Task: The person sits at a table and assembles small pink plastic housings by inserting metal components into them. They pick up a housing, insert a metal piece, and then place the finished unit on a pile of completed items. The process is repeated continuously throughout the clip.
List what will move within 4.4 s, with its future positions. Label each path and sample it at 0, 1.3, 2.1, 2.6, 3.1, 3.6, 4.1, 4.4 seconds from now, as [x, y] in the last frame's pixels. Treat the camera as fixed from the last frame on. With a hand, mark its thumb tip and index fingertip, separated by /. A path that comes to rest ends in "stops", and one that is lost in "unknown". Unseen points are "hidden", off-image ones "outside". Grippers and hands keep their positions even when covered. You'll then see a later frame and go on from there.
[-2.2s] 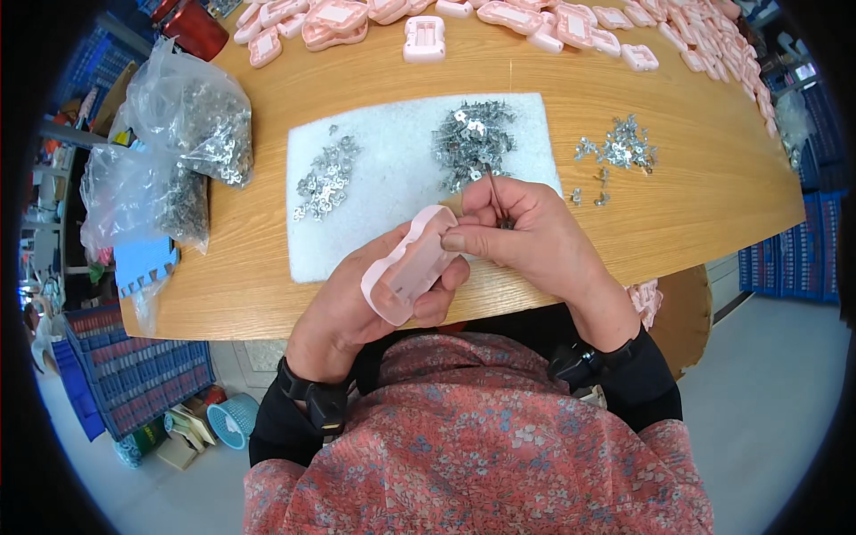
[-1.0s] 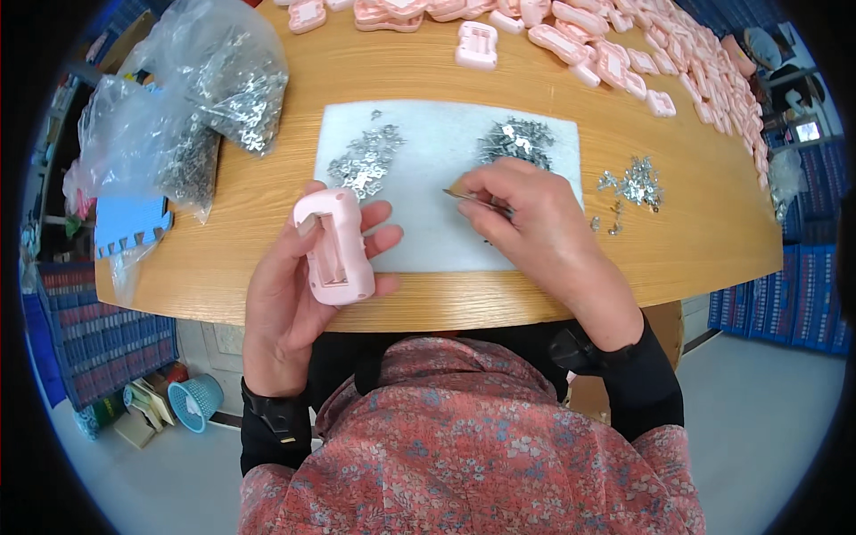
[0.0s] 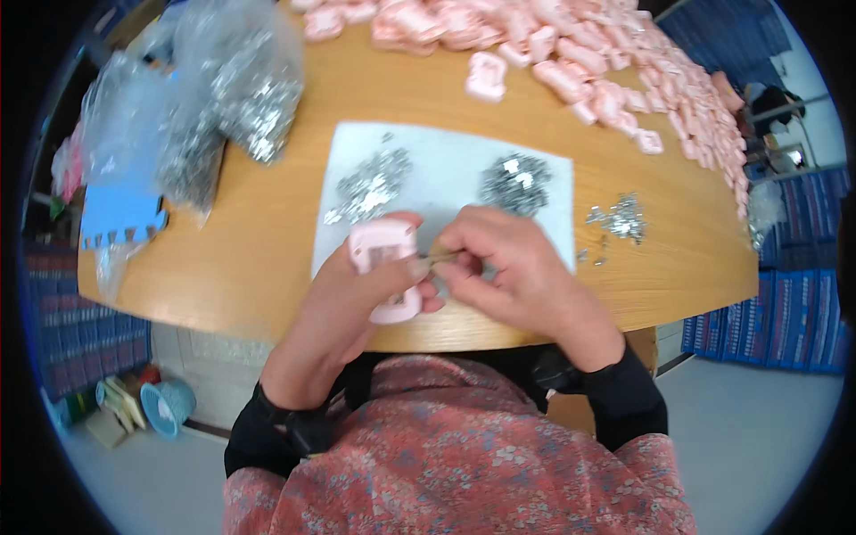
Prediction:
pink plastic housing: [387, 269] [444, 269] [455, 277] [456, 280] [469, 287] [443, 280] [454, 295] [465, 312]
metal tweezers: [447, 257] [495, 234] [513, 241] [511, 249] [527, 234] [540, 241] [534, 248] [541, 261]
small metal contact plate: [419, 258] [462, 229] [469, 244] [471, 254] hidden hidden hidden hidden
left hand: [421, 262]/[415, 223] [418, 208]/[477, 214] [428, 213]/[482, 220] [433, 215]/[481, 220] [462, 259]/[475, 226] [460, 247]/[487, 253] [466, 262]/[507, 272] [478, 278]/[516, 291]
right hand: [448, 269]/[452, 258] [485, 246]/[495, 238] [485, 243]/[487, 243] [492, 246]/[476, 249] [495, 258]/[488, 251] [507, 260]/[501, 232] [501, 278]/[496, 262] [514, 295]/[505, 274]

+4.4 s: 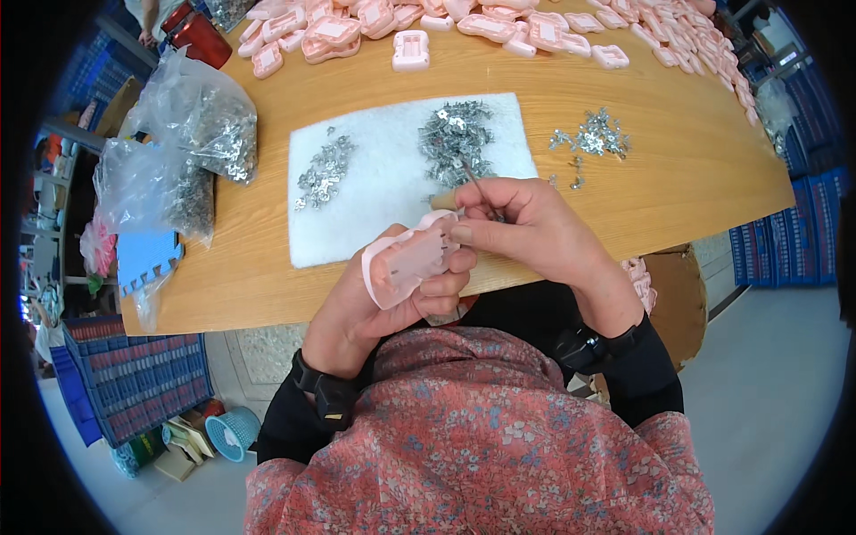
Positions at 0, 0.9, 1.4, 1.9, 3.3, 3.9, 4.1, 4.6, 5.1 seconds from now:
pink plastic housing: [411, 49] [411, 49] [417, 42] [435, 43] [434, 163] [436, 146] [425, 152] [423, 182] [408, 147]
metal tweezers: [480, 191] [695, 309] [650, 203] [602, 186] [498, 151] [515, 150] [521, 141] [482, 148] [473, 168]
metal spring contact: hidden hidden [579, 184] [577, 184] [473, 161] [486, 159] [485, 153] [440, 150] [451, 195]
left hand: [417, 223]/[457, 226] [435, 170]/[462, 178] [424, 54]/[396, 42] [425, 67]/[411, 44] [464, 173]/[473, 149] [475, 155]/[467, 129] [437, 138]/[459, 125] [390, 148]/[452, 135] [362, 128]/[408, 100]
right hand: [457, 230]/[450, 214] [677, 309]/[678, 308] [637, 200]/[640, 196] [589, 190]/[594, 182] [489, 173]/[489, 162] [490, 168]/[489, 170] [496, 163]/[497, 167] [464, 163]/[465, 153] [458, 203]/[461, 203]

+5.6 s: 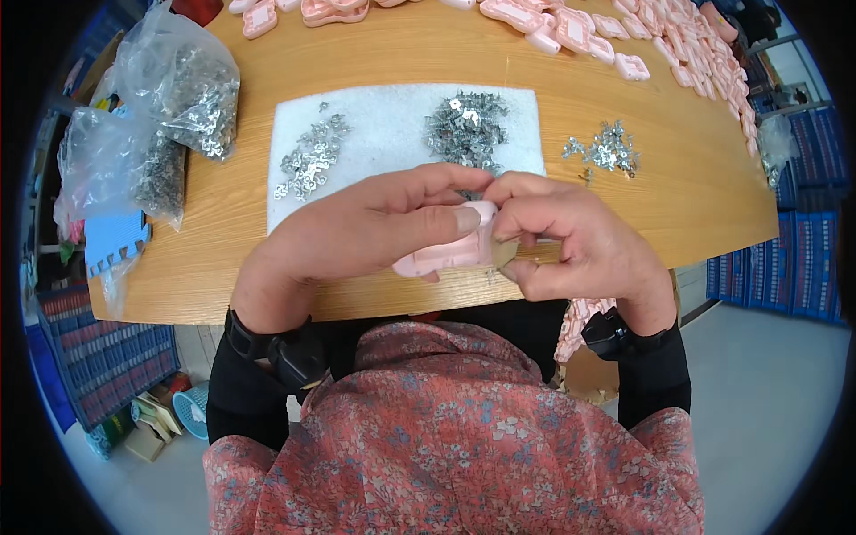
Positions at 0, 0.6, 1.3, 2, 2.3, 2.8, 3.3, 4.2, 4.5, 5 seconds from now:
pink plastic housing: [448, 241] [439, 208] [455, 214] [458, 218] [456, 221] [462, 230] [442, 214] [450, 195] [446, 198] [387, 205]
metal tweezers: [532, 238] [535, 186] [505, 196] [519, 185] [512, 177] [527, 170] [547, 171] [487, 241] [522, 242] [590, 181]
metal spring contact: [498, 269] [486, 191] [467, 188] [469, 189] [467, 194] [472, 205] hidden hidden hidden [387, 230]
left hand: [464, 203]/[486, 190] [419, 158]/[473, 167] [442, 176]/[476, 180] [446, 172]/[473, 167] [443, 175]/[469, 170] [454, 195]/[463, 165] [437, 183]/[466, 170] [427, 168]/[450, 144] [444, 177]/[458, 133] [386, 156]/[418, 141]
right hand: [521, 265]/[506, 249] [497, 205]/[500, 197] [486, 200]/[496, 185] [482, 188]/[483, 178] [483, 196]/[479, 188] [489, 199]/[488, 195] [499, 185]/[494, 181] [454, 250]/[466, 198] [476, 246]/[466, 216] [581, 185]/[585, 174]

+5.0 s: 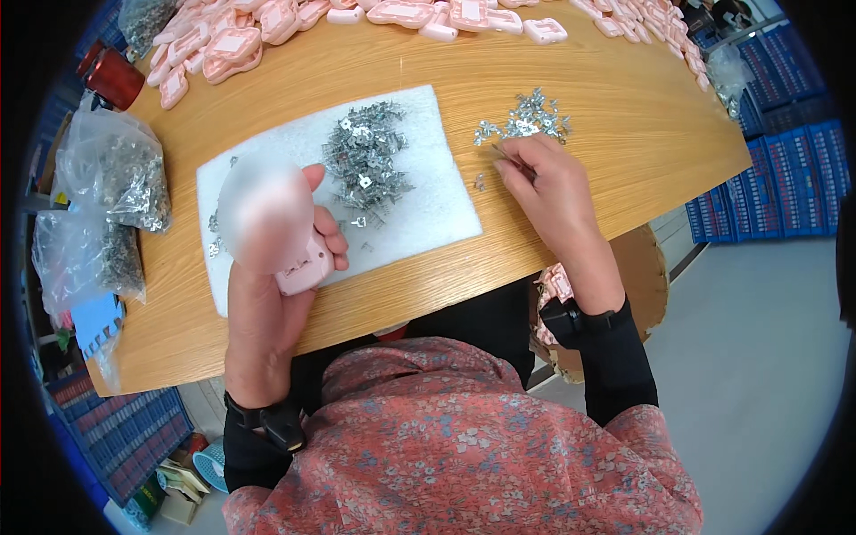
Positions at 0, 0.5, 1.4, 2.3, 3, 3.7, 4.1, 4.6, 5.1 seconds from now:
pink plastic housing: [294, 243] [307, 246] [290, 261] [317, 237] [308, 262] [258, 225] [316, 268] [325, 255] [342, 268]
metal tweezers: [514, 160] [490, 152] [395, 238] [389, 247] [376, 218] [362, 236] [392, 248] [404, 199] [380, 211]
metal spring contact: [300, 266] [315, 277] hidden hidden hidden hidden hidden hidden hidden
small metal spring contact: hidden hidden hidden [363, 259] [336, 234] [330, 279] [357, 296] [355, 236] [358, 245]
left hand: [275, 200]/[316, 171] [250, 201]/[339, 186] [307, 244]/[321, 211] [346, 252]/[344, 215] [262, 203]/[339, 206] [192, 209]/[273, 150] [249, 196]/[314, 196] [288, 206]/[353, 203] [317, 218]/[374, 247]
right hand: [505, 167]/[507, 155] [476, 159]/[476, 150] [385, 244]/[385, 237] [383, 247]/[386, 243] [358, 236]/[362, 229] [340, 276]/[333, 272] [371, 292]/[359, 276] [382, 238]/[386, 229] [370, 239]/[378, 224]

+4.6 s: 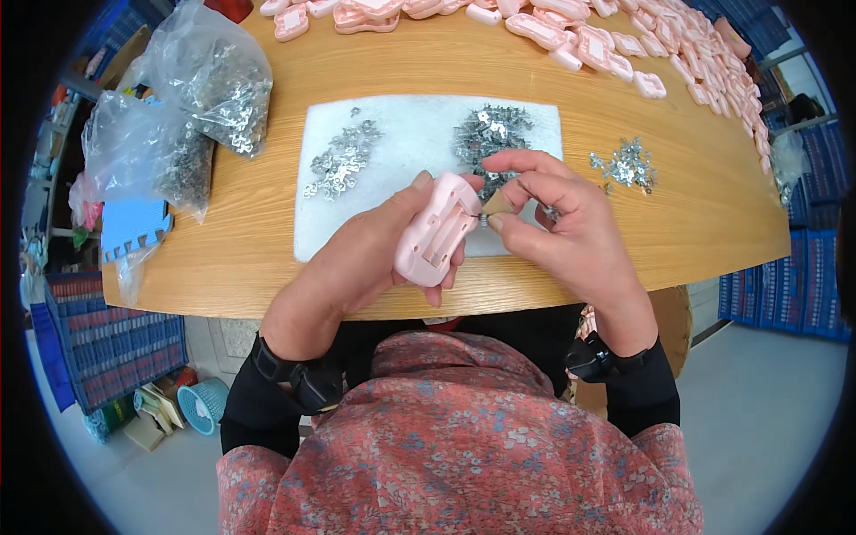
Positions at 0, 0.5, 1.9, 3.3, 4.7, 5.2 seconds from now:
pink plastic housing: [439, 229] [452, 246] [417, 240] [280, 244] [382, 240] [387, 241]
metal tweezers: [538, 201] [508, 204] [527, 220] [362, 172] [432, 199] [456, 194]
small metal contact plate: hidden hidden hidden [341, 175] [390, 206] [398, 213]
left hand: [422, 171]/[475, 189] [449, 191]/[483, 235] [422, 210]/[480, 206] [270, 222]/[297, 185] [347, 189]/[411, 185] [351, 188]/[414, 188]
right hand: [509, 229]/[513, 222] [492, 226]/[501, 215] [475, 227]/[474, 184] [371, 179]/[377, 171] [407, 210]/[422, 207] [424, 204]/[426, 192]

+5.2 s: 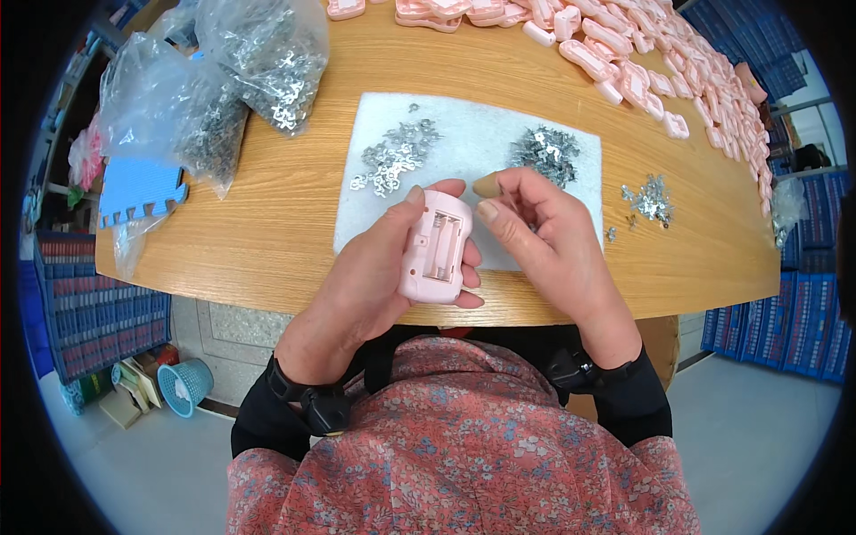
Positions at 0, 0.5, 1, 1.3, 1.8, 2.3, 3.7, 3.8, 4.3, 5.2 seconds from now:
pink plastic housing: [436, 246] [462, 265] [429, 261] [437, 265] [500, 263] [568, 301] hidden hidden hidden hidden
pink plastic housing: [587, 60] [587, 60] [587, 60] [587, 60] [587, 60] [587, 60] [570, 80] [567, 79] [539, 90] [523, 222]
pink plastic housing: hidden hidden hidden hidden hidden hidden [508, 29] [508, 29] [462, 46] [507, 59]
metal tweezers: [516, 210] [527, 201] [521, 223] [527, 217] [585, 232] [628, 284] [668, 298] [668, 292] [657, 248] [637, 230]
left hand: [409, 187]/[467, 196] [458, 242]/[470, 215] [444, 218]/[480, 232] [456, 228]/[491, 243] [509, 230]/[521, 199] [575, 277]/[585, 232] [556, 82]/[574, 74] [549, 84]/[566, 76] [525, 96]/[549, 75] [527, 186]/[553, 183]
right hand: [485, 215]/[485, 203] [482, 225]/[481, 218] [476, 243]/[473, 212] [484, 243]/[480, 232] [546, 251]/[542, 233] [591, 301]/[586, 276] [661, 296]/[660, 294] [661, 290]/[659, 289] [647, 244]/[651, 240] [631, 228]/[635, 222]

